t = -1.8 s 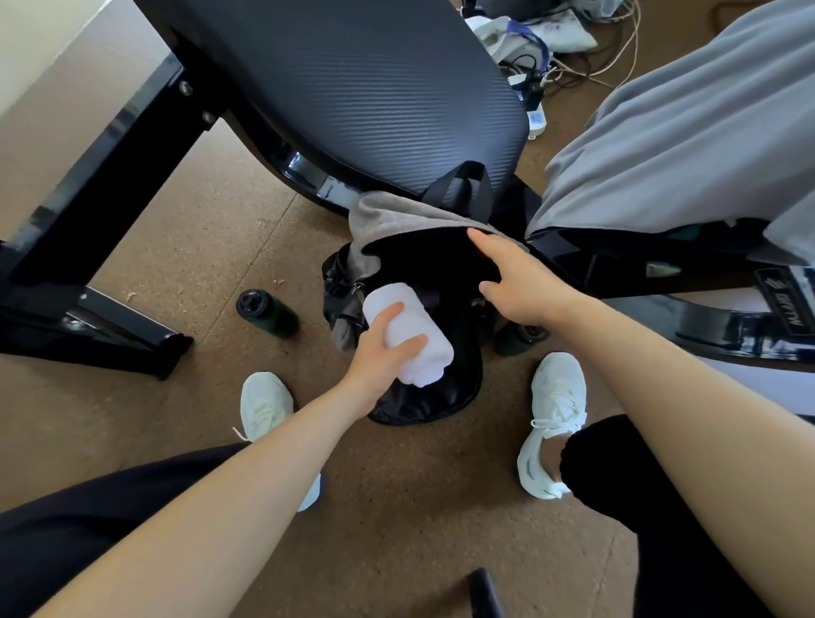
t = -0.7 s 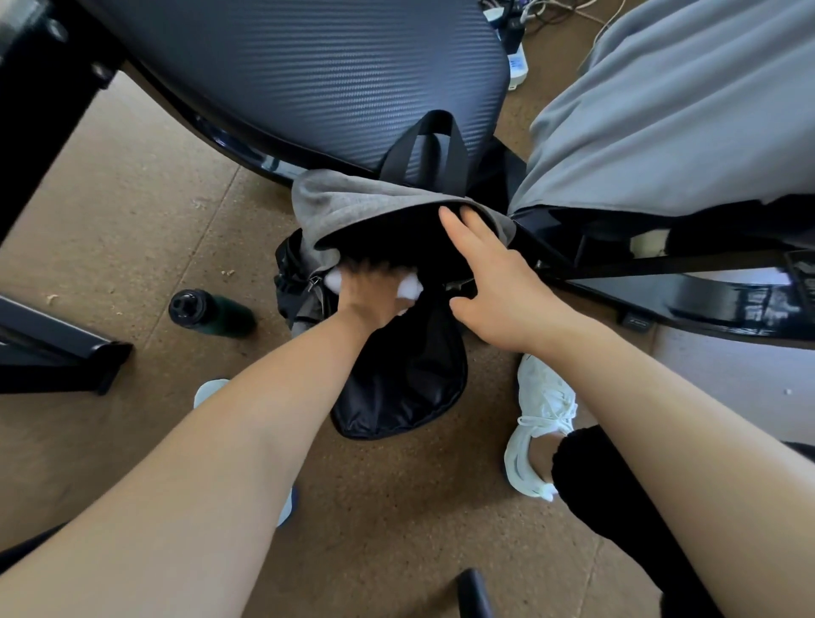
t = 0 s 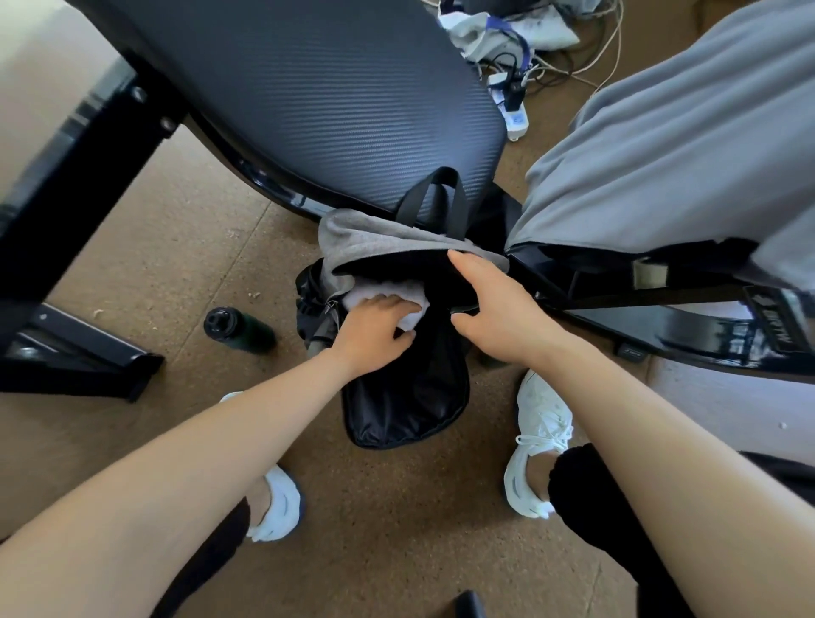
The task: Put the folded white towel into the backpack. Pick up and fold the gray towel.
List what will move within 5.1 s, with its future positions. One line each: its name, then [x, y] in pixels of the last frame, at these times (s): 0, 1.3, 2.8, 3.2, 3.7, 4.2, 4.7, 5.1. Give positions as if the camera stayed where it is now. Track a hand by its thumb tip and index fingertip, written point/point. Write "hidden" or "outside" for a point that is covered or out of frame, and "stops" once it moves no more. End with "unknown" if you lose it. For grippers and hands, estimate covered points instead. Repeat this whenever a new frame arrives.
gray towel: [681, 159] outside [790, 105] [655, 123] [423, 359] [332, 405] [360, 425] [348, 411]
left hand: [413, 332]/[416, 304] [630, 174]/[637, 174] [733, 150]/[714, 179] [606, 83]/[638, 105] [511, 331]/[488, 305] [218, 372]/[223, 381] [333, 404]/[335, 377] [295, 374]/[268, 379]
right hand: [455, 314]/[451, 249] [803, 168]/[814, 197] outside [664, 216]/[647, 183] [506, 333]/[492, 220] [428, 393]/[454, 391] [337, 399]/[364, 400] [377, 422]/[390, 413]

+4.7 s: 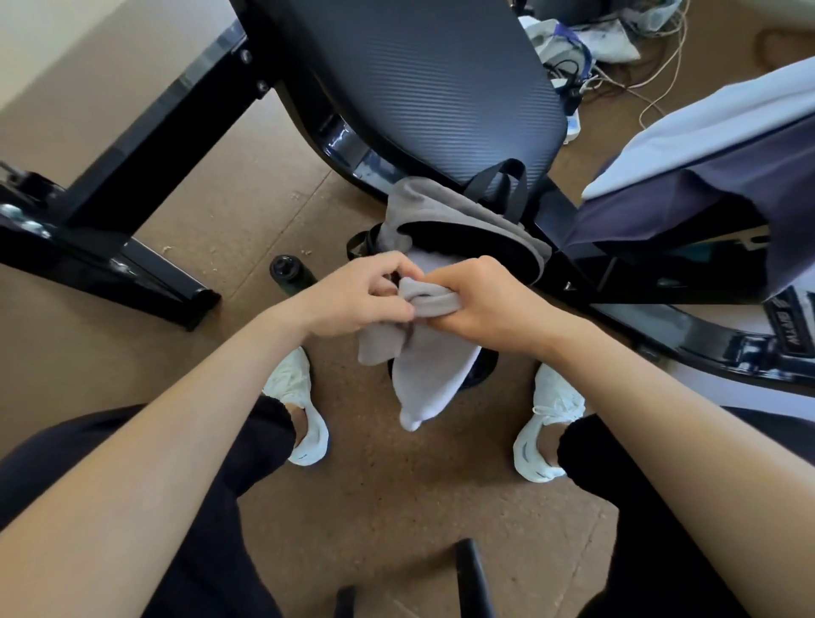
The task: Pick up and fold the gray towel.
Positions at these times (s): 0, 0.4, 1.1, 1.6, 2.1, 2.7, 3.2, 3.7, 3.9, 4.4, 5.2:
gray towel: [424, 347] [413, 337] [447, 302] [459, 274] [459, 288] [451, 298] [413, 272] [419, 268] [422, 273] [476, 280] [490, 274]
left hand: [417, 317]/[415, 301] [383, 294]/[359, 296] [333, 275]/[347, 270] [381, 278]/[376, 296] [462, 253]/[474, 255] [441, 271]/[451, 244] [391, 239]/[390, 219] [407, 246]/[406, 226] [404, 247]/[407, 241] [429, 285]/[438, 254] [444, 280]/[445, 295]
right hand: [417, 316]/[439, 320] [446, 340]/[454, 338] [520, 265]/[548, 280] [519, 248]/[512, 273] [479, 229]/[456, 247] [468, 234]/[448, 246] [448, 286]/[439, 260] [422, 276]/[442, 251] [461, 261]/[455, 252] [489, 232]/[483, 223] [520, 218]/[515, 208]

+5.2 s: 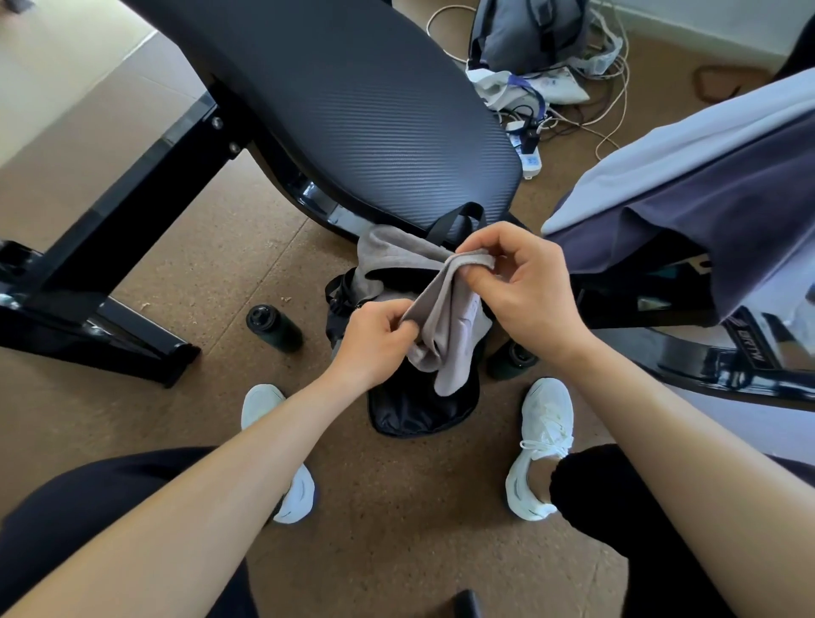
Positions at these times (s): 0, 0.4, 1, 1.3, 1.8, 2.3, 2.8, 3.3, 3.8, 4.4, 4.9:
gray towel: [448, 319] [446, 310] [431, 301] [424, 300] [422, 295] [416, 282] [409, 320] [411, 316] [432, 318] [407, 314] [390, 337]
left hand: [407, 326]/[410, 340] [352, 328]/[374, 319] [311, 303]/[348, 281] [315, 299]/[350, 275] [317, 296]/[341, 276] [307, 255]/[315, 251] [374, 275]/[376, 282] [398, 289]/[413, 286] [381, 298]/[374, 279] [348, 266]/[358, 255] [375, 282]/[392, 275]
right hand: [468, 265]/[461, 257] [523, 234]/[519, 228] [541, 224]/[538, 220] [538, 224]/[536, 221] [533, 222]/[533, 219] [529, 221]/[530, 224] [445, 263]/[451, 266] [395, 331]/[406, 291] [443, 281]/[442, 272] [466, 306]/[451, 282] [394, 322]/[411, 292]

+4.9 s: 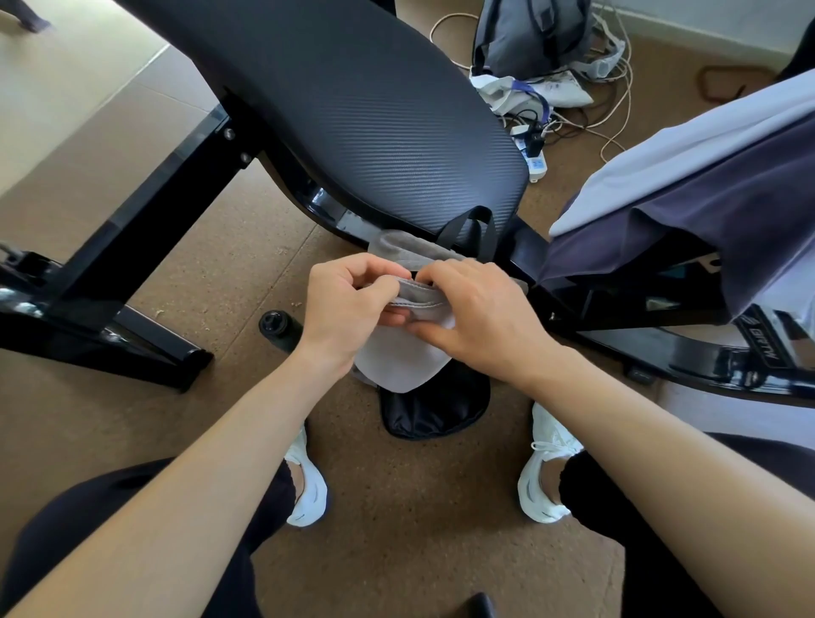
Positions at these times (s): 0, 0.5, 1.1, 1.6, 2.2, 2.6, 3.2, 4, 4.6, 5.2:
gray towel: [405, 339] [458, 321] [509, 302] [454, 291] [429, 310] [436, 316] [443, 298] [448, 305] [459, 298] [441, 328]
left hand: [389, 285]/[406, 278] [439, 351]/[445, 304] [438, 409]/[423, 396] [338, 282]/[355, 285] [385, 271]/[393, 271] [426, 281]/[422, 289] [372, 271]/[382, 280] [445, 329]/[406, 274] [462, 363]/[460, 277] [452, 354]/[449, 279]
right hand: [409, 323]/[425, 294] [440, 290]/[437, 300] [568, 204]/[568, 227] [558, 220]/[576, 255] [460, 261]/[481, 287] [433, 278]/[452, 304] [461, 257]/[441, 265] [469, 266]/[468, 275] [499, 240]/[456, 269] [447, 276]/[431, 286]

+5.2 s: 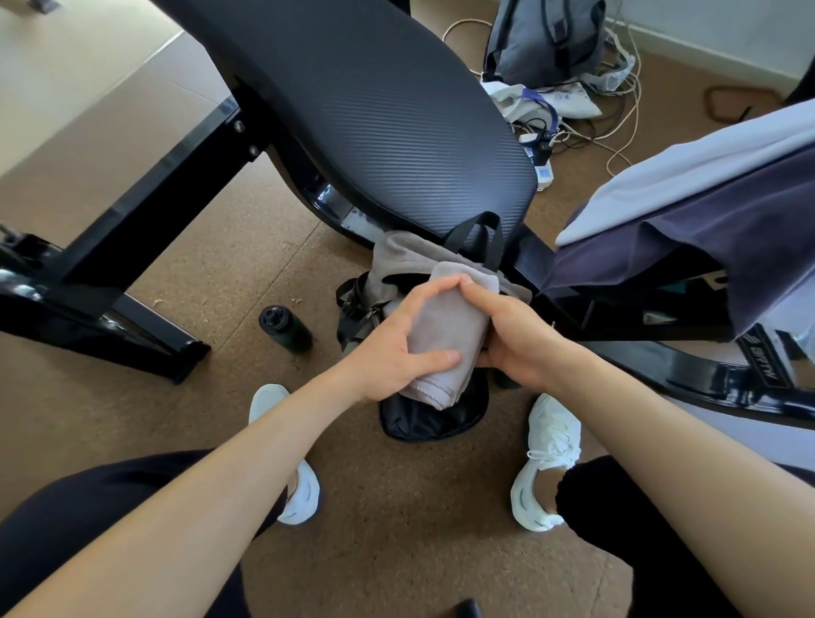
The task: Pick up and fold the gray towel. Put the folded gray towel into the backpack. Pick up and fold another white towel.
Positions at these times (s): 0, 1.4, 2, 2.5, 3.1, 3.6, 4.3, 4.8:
gray towel: [448, 331] [426, 322] [431, 320] [428, 316] [437, 319] stops
white towel: [698, 162] [698, 162] [698, 162] [698, 162] [698, 162] outside [575, 219] [479, 263]
left hand: [459, 357]/[458, 283] [417, 353]/[453, 324] [432, 331]/[436, 301] [437, 344]/[439, 335] [685, 199]/[688, 191] [687, 146]/[686, 161] [471, 206]/[485, 215] [459, 220]/[490, 223]
right hand: [457, 279]/[439, 289] [490, 285]/[488, 257] [501, 282]/[498, 252] [517, 279]/[509, 268] [797, 201]/outside [781, 207]/outside [755, 238]/outside [677, 239]/[710, 206]

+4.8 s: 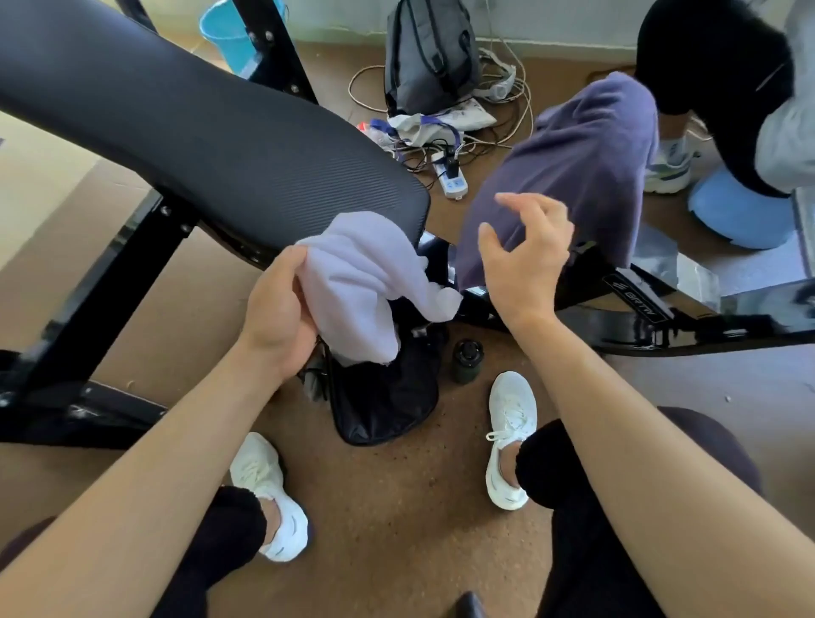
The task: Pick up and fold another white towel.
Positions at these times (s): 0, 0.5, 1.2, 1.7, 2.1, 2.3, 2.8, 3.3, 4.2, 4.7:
white towel: [363, 280] [346, 351] [303, 383] [280, 365] [281, 365] [301, 347] [318, 368] [369, 321] [347, 354] [353, 360]
left hand: [303, 254]/[338, 248] [300, 348]/[311, 364] [288, 345]/[273, 352] [271, 341]/[280, 337] [237, 307]/[253, 307] [237, 306]/[253, 300] [312, 341]/[310, 339] [335, 377]/[322, 381] [327, 333]/[341, 334] [328, 335]/[341, 344]
right hand: [483, 226]/[501, 195] [365, 315]/[367, 321] [326, 357]/[336, 365] [310, 368]/[298, 331] [313, 366]/[331, 375] [343, 322]/[354, 336] [316, 342]/[335, 346] [411, 244]/[419, 257] [345, 318]/[333, 317] [334, 348]/[336, 318]

